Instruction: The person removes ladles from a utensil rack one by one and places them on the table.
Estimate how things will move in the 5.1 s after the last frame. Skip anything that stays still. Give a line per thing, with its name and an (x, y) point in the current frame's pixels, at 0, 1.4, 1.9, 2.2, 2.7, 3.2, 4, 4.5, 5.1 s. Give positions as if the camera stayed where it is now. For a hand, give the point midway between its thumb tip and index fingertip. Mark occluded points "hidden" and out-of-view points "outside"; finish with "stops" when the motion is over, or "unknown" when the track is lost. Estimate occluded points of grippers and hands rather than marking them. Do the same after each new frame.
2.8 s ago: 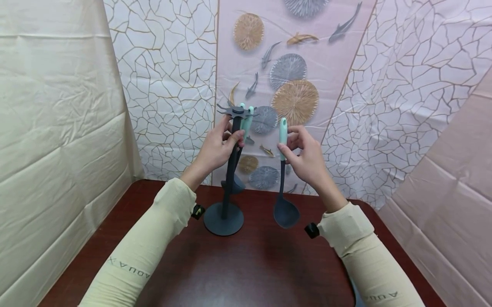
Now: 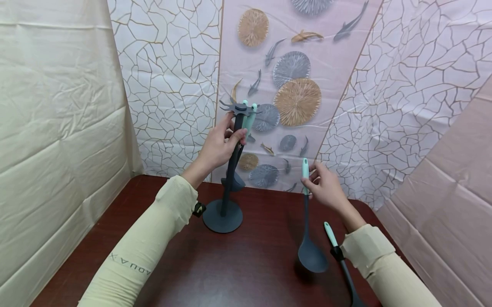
gray ladle with mint handle: (307, 213) (313, 239) (316, 246) (316, 250) (317, 256) (317, 259) (318, 264) stops
right hand: (307, 175) (309, 198) (311, 204) (311, 209) (311, 217) (311, 222) (310, 226) stops

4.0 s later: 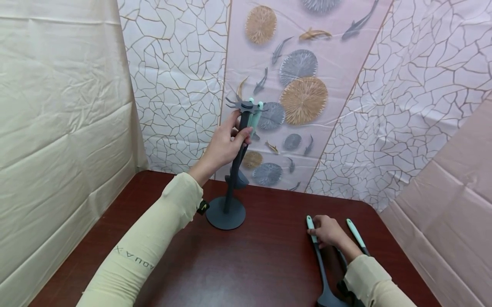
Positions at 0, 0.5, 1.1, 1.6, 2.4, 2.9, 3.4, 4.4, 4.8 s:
right hand: (314, 225) (313, 229) (313, 227) (314, 226) (314, 224) (310, 192) (304, 165) (280, 132) (270, 123)

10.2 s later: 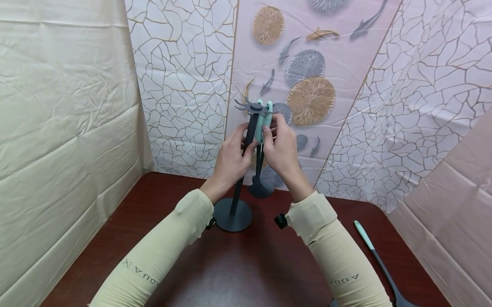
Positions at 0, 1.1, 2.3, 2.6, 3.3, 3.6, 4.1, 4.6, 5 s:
gray ladle with mint handle: (262, 151) (264, 152) (268, 152) (271, 152) (278, 150) (282, 151) (285, 156) (290, 161) (292, 166)
right hand: (269, 122) (274, 111) (279, 120) (282, 123) (288, 121) (290, 123) (293, 126) (296, 130) (299, 133)

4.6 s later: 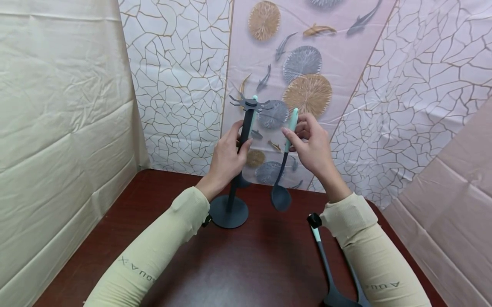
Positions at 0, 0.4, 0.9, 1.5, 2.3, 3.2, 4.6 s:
gray ladle with mint handle: (285, 158) (288, 163) (290, 170) (294, 184) (293, 198) (295, 219) (297, 241)
right hand: (291, 127) (294, 130) (296, 134) (299, 146) (298, 161) (296, 180) (295, 199)

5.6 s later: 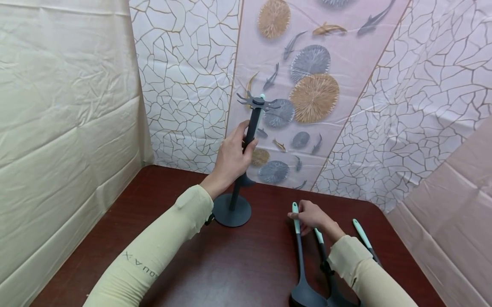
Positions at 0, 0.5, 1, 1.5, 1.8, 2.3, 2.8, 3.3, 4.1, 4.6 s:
left hand: (260, 132) (261, 132) (260, 132) (261, 132) (261, 131) (261, 132) (262, 132) (261, 133) (253, 132) (251, 121)
right hand: (297, 214) (296, 218) (295, 222) (295, 222) (294, 222) (295, 223) (295, 223) (296, 223) (297, 208) (277, 159)

